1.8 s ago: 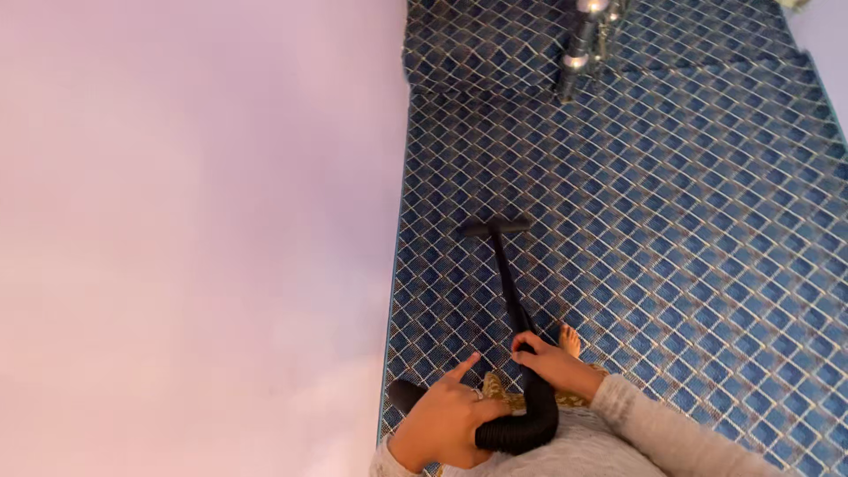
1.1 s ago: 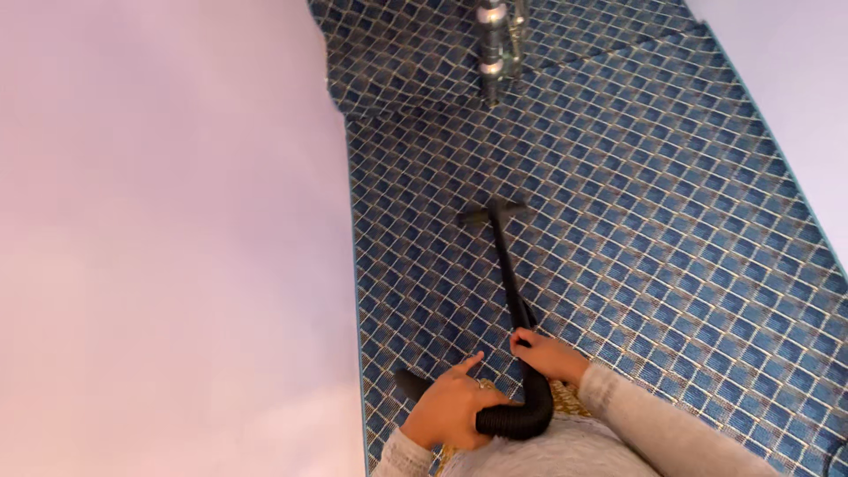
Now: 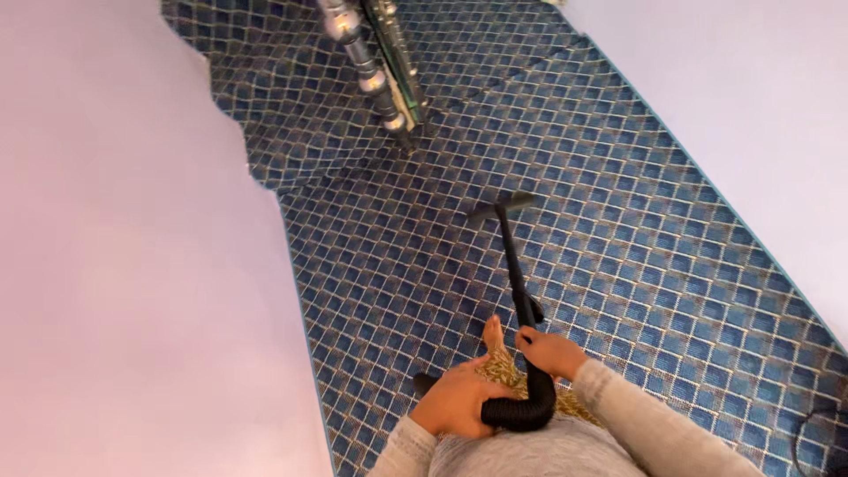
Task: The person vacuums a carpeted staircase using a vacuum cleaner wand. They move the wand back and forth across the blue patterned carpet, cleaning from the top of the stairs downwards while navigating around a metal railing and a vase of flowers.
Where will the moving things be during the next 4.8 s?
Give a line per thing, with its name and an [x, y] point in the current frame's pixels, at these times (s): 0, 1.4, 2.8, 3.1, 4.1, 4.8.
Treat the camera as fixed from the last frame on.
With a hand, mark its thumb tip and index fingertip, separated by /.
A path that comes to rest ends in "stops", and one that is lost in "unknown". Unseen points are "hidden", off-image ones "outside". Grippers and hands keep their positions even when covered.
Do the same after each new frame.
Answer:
black vacuum wand with hose: [522, 302] [571, 166] [655, 228] [639, 282] [545, 252] [501, 250]
left hand: [499, 425]/[511, 407] [529, 231]/[548, 221] [648, 358]/[647, 339] [635, 435]/[641, 407] [513, 407]/[506, 361] [514, 401]/[510, 360]
right hand: [518, 338]/[520, 335] [568, 243]/[558, 213] [636, 302]/[625, 277] [625, 347]/[612, 332] [533, 319]/[523, 307] [517, 317]/[511, 311]

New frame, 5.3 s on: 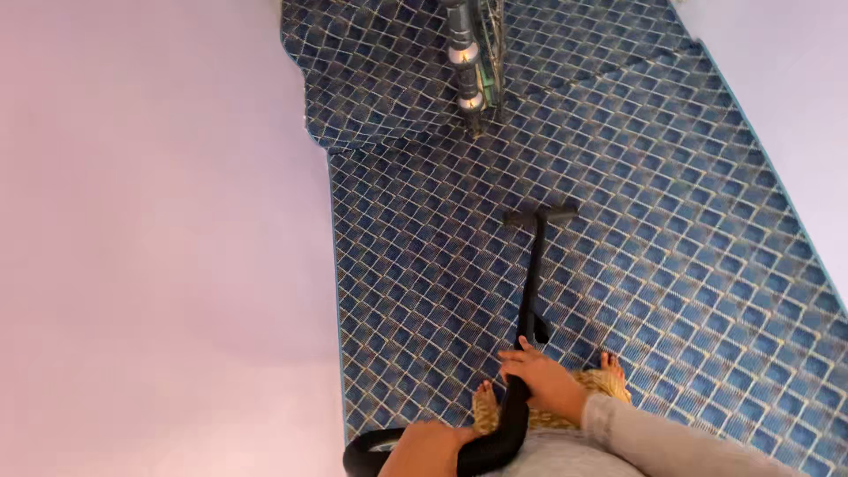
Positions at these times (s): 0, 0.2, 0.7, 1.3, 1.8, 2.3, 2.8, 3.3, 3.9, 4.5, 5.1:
black vacuum wand with hose: [527, 315] [513, 334] [525, 382] [504, 451] outside outside outside outside outside outside [720, 460]
left hand: [459, 464]/[479, 435] outside/[470, 459] outside outside outside outside outside outside outside outside outside
right hand: [524, 393]/[508, 379] [506, 409]/[495, 394] [504, 448]/[509, 413] outside outside outside outside outside outside outside outside

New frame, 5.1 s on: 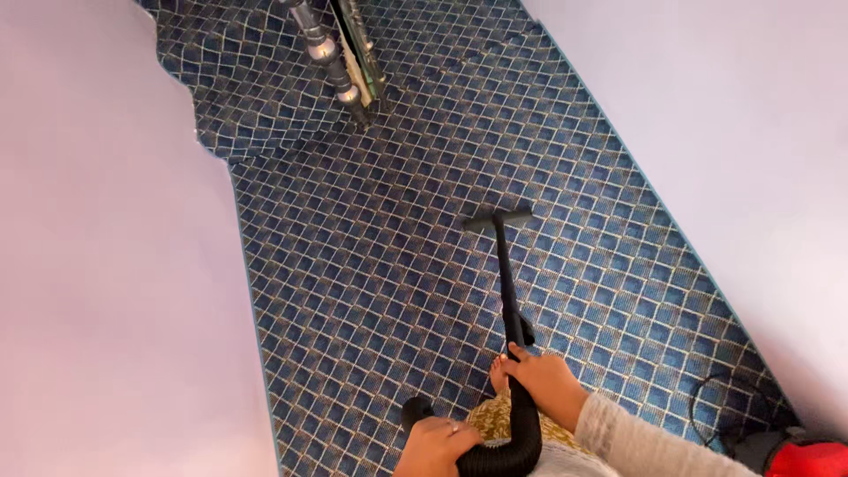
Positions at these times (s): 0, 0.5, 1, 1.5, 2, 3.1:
black vacuum wand with hose: [511, 319] [556, 290] [643, 264] [671, 268] [633, 275] [497, 336]
left hand: [482, 460]/[471, 442] [537, 402]/[542, 396] [701, 394]/[681, 370] [750, 416]/[722, 390] [714, 430]/[684, 411] outside/[545, 469]
right hand: [522, 384]/[505, 365] [576, 352]/[554, 339] [663, 318]/[643, 307] [693, 325]/[675, 314] [657, 331]/[646, 324] [535, 387]/[523, 380]

